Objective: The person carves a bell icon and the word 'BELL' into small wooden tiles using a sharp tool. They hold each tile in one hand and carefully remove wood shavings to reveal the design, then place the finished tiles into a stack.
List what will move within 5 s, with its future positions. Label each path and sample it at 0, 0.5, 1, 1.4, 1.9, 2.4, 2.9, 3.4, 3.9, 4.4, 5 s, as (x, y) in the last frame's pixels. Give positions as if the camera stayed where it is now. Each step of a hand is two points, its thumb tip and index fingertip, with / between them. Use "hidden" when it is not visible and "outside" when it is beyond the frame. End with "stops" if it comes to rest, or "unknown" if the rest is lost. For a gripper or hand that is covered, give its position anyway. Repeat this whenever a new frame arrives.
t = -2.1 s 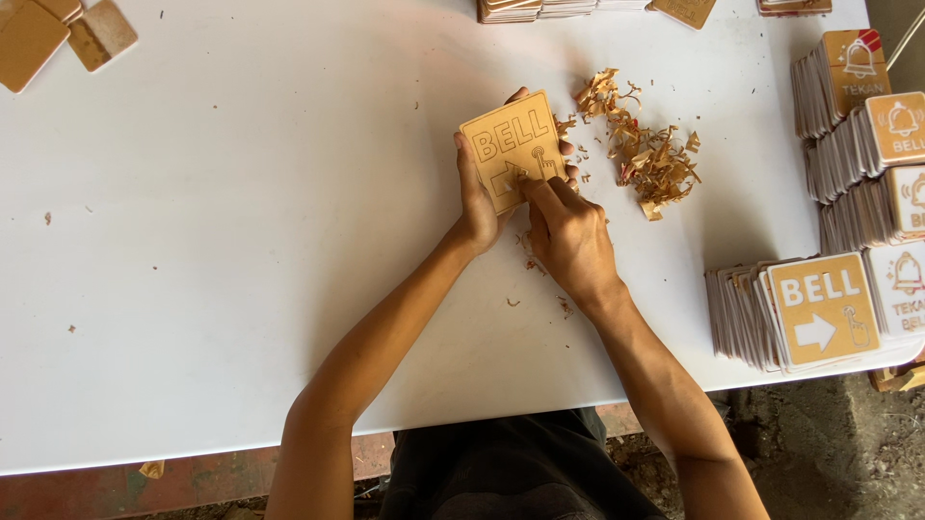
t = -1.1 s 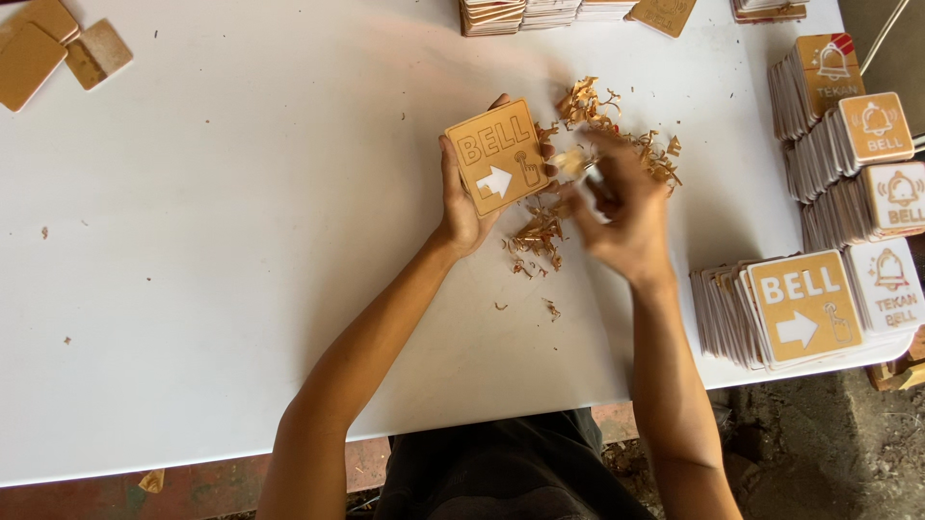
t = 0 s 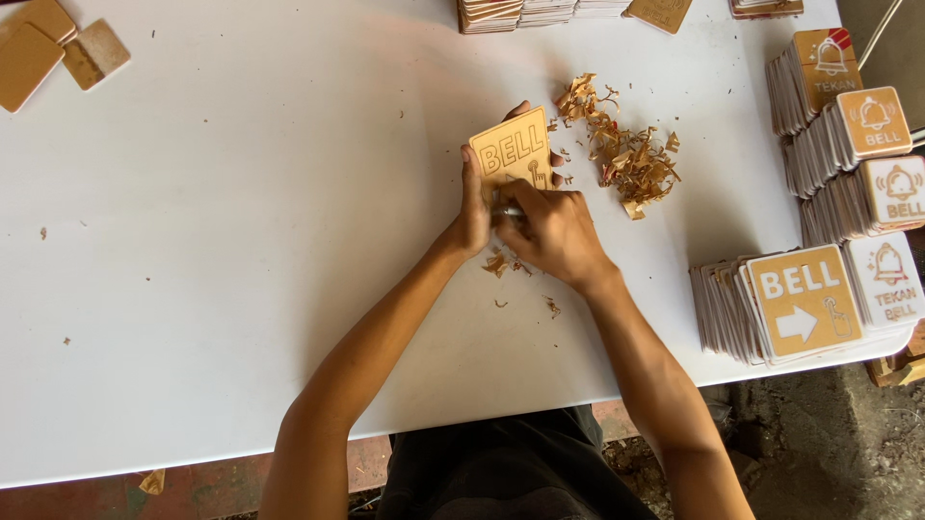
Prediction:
small metal hand tool: (510, 211) (594, 165) (517, 185) (521, 184) (526, 183) (517, 187) (509, 191) (512, 188) (536, 175) (522, 193) (518, 194)
left hand: (456, 144)/(511, 106) (449, 129)/(511, 95) (458, 137)/(526, 102) (460, 136)/(525, 102) (459, 140)/(527, 103) (457, 136)/(525, 104) (456, 138)/(525, 111) (457, 138)/(526, 110) (474, 150)/(535, 124) (469, 149)/(542, 117) (470, 147)/(540, 117)
right hand: (503, 213)/(503, 201) (587, 183)/(579, 162) (519, 192)/(506, 172) (519, 198)/(502, 185) (521, 192)/(513, 169) (512, 195)/(503, 179) (507, 196)/(497, 178) (512, 195)/(497, 173) (533, 189)/(525, 156) (516, 201)/(514, 160) (514, 205)/(508, 166)

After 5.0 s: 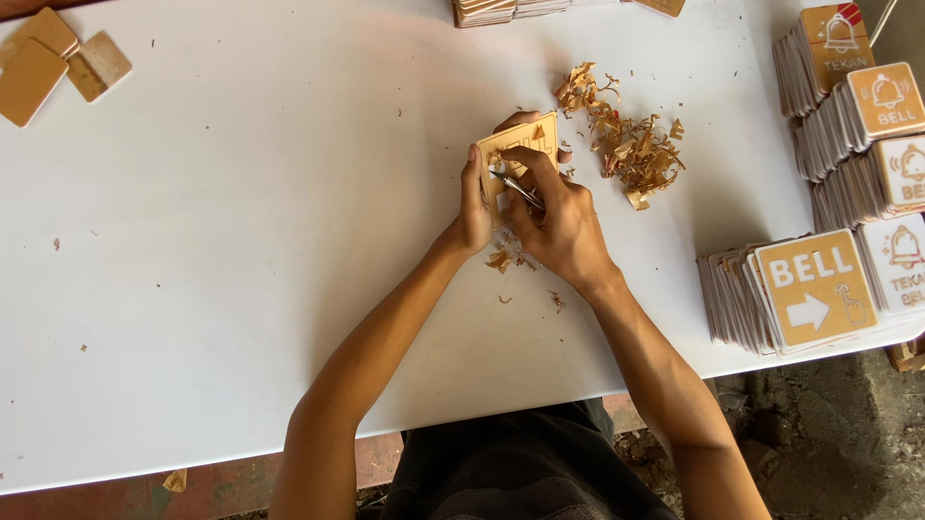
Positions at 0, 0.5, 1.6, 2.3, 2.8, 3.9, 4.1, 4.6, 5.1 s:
square BELL tile with arrow: (517, 166) (521, 167) (509, 163) (507, 159) (509, 160) (497, 159) (501, 157) stops
small metal hand tool: (517, 188) (521, 189) (538, 186) (534, 184) (529, 183) (549, 167) (540, 181) (551, 173) (545, 173)
left hand: (467, 143)/(536, 109) (472, 144)/(541, 113) (452, 141)/(520, 101) (449, 138)/(517, 100) (448, 143)/(516, 101) (435, 138)/(493, 97) (441, 138)/(499, 97) (452, 140)/(520, 99) (455, 144)/(525, 104)
right hand: (514, 199)/(506, 160) (510, 185)/(497, 166) (525, 186)/(516, 170) (525, 181)/(513, 166) (520, 182)/(512, 163) (548, 173)/(535, 152) (535, 183)/(529, 140) (538, 172)/(529, 155) (534, 173)/(528, 157)

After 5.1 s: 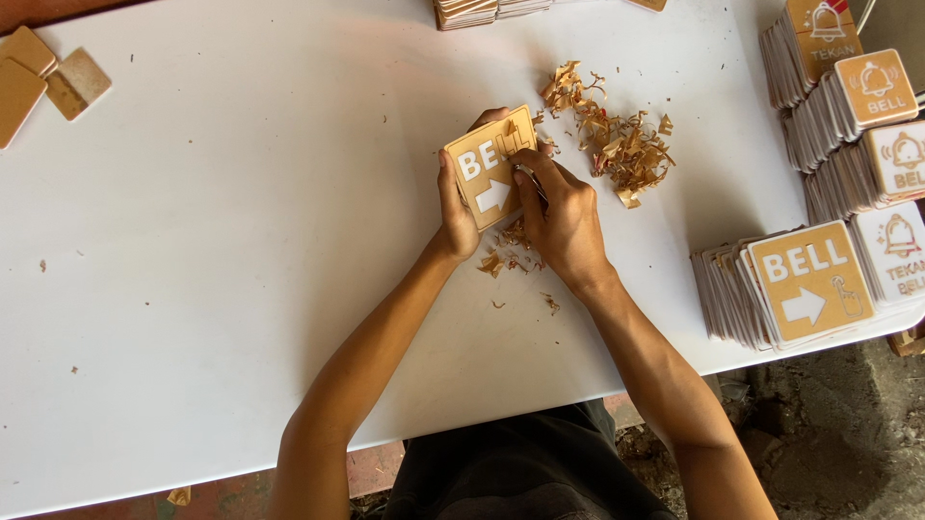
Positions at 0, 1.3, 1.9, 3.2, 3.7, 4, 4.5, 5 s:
square BELL tile with arrow: (493, 168) (491, 162) (484, 160) (494, 167) (518, 181) (491, 163) (487, 161) (494, 165)
small metal hand tool: (532, 178) (549, 153) (558, 166) (554, 178) (604, 156) (590, 147) (577, 171) (566, 194)
left hand: (439, 153)/(509, 109) (428, 145)/(485, 100) (416, 147)/(476, 97) (437, 148)/(500, 106) (467, 151)/(532, 134) (431, 148)/(486, 102) (424, 146)/(482, 99) (434, 143)/(497, 100)
right hand: (521, 178)/(515, 162) (555, 163)/(547, 129) (552, 168)/(560, 148) (540, 173)/(528, 151) (590, 152)/(591, 137) (566, 159)/(575, 119) (525, 175)/(535, 143) (552, 169)/(536, 153)

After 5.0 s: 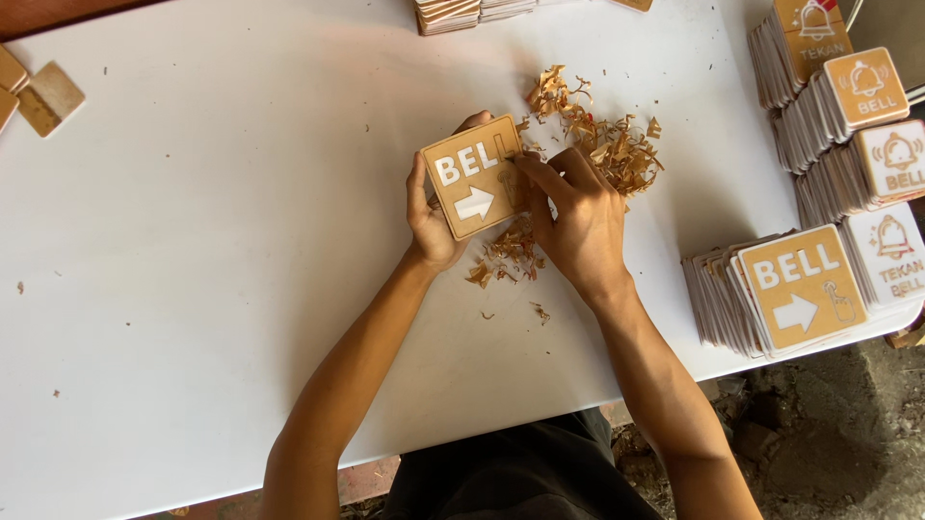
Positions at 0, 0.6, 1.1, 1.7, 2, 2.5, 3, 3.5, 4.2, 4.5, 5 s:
square BELL tile with arrow: (477, 176) (483, 178) (479, 171) (484, 171) (482, 174) (480, 175) (479, 174) (487, 181) (494, 193) stops
small metal hand tool: (551, 205) (544, 209) (544, 207) hidden hidden hidden (605, 148) hidden hidden hidden hidden
left hand: (414, 156)/(478, 110) (419, 155)/(490, 117) (421, 155)/(488, 111) (421, 156)/(492, 111) (420, 158)/(488, 112) (421, 160)/(482, 112) (410, 153)/(472, 108) (429, 152)/(497, 115) (439, 161)/(501, 143) (441, 160)/(501, 142) (447, 146)/(516, 136)
right hand: (536, 179)/(520, 164) (525, 185)/(516, 164) (532, 190)/(521, 172) (533, 191)/(519, 175) (528, 188)/(513, 170) (530, 183)/(513, 155) (612, 150)/(621, 106) (500, 210)/(481, 198) (498, 219)/(477, 207) stops

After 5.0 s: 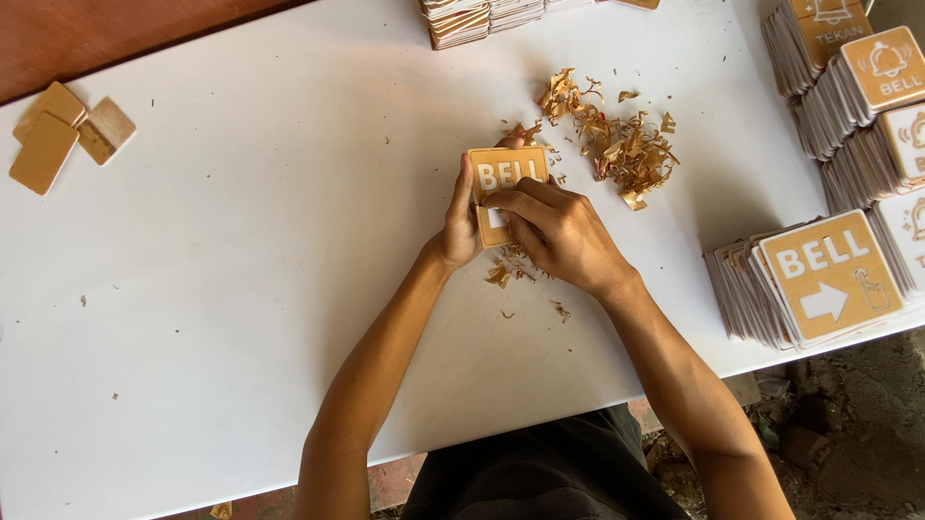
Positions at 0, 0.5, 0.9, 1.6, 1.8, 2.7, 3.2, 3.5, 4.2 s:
square BELL tile with arrow: (510, 196) (519, 201) (521, 204) (496, 180) (493, 180) (446, 174) (452, 174) (456, 176) (479, 179)
small metal hand tool: hidden (514, 209) (572, 150) (674, 134) (695, 149) (746, 279) (830, 357) outside hidden
long thin tan peeled strip: hidden hidden (537, 141) (604, 117) (617, 125) (623, 222) (664, 285) (694, 303) (910, 405)
left hand: (460, 151)/(526, 138) (471, 150)/(541, 147) (479, 152)/(553, 142) (445, 150)/(512, 110) (443, 151)/(508, 116) (395, 192)/(422, 123) (414, 196)/(437, 124) (418, 192)/(442, 121) (439, 181)/(486, 124)
right hand: (508, 211)/(486, 205) (517, 207)/(490, 195) (574, 158)/(559, 131) (676, 142)/(672, 116) (701, 160)/(698, 130) (745, 289)/(759, 262) (830, 363)/(843, 343) outside/(902, 390) (863, 325)/(811, 336)

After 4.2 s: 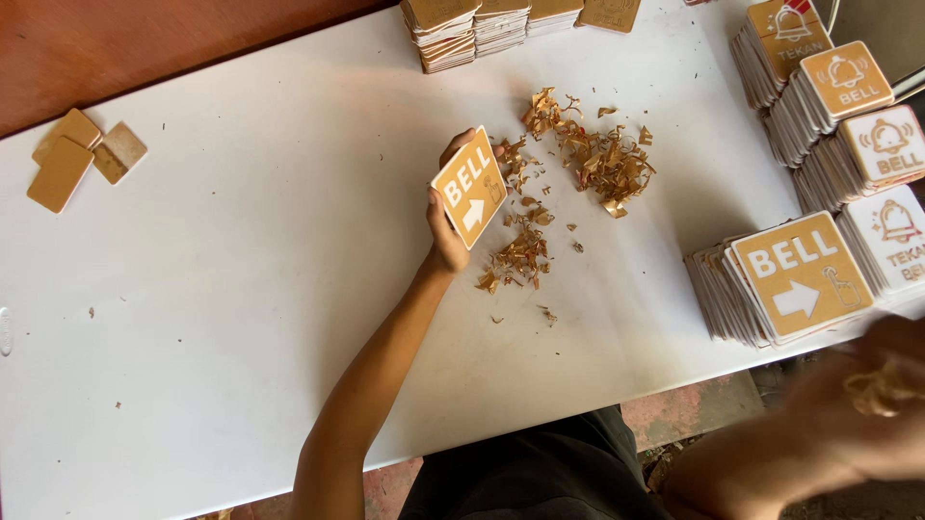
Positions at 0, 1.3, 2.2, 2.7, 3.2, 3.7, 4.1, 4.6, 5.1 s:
left hand: (432, 188)/(475, 136) (411, 181)/(479, 138) (410, 180)/(479, 138) (410, 180)/(481, 139) (409, 182)/(476, 139) (407, 184)/(475, 140) (408, 183)/(474, 139) (410, 181)/(477, 138) (415, 181)/(487, 140)
right hand: (833, 315)/(787, 328) (546, 245)/(527, 230) (545, 245)/(528, 232) (544, 247)/(528, 234) (540, 245)/(525, 226) (539, 245)/(524, 227) (533, 240)/(525, 220) (541, 244)/(521, 211) (557, 236)/(538, 204)

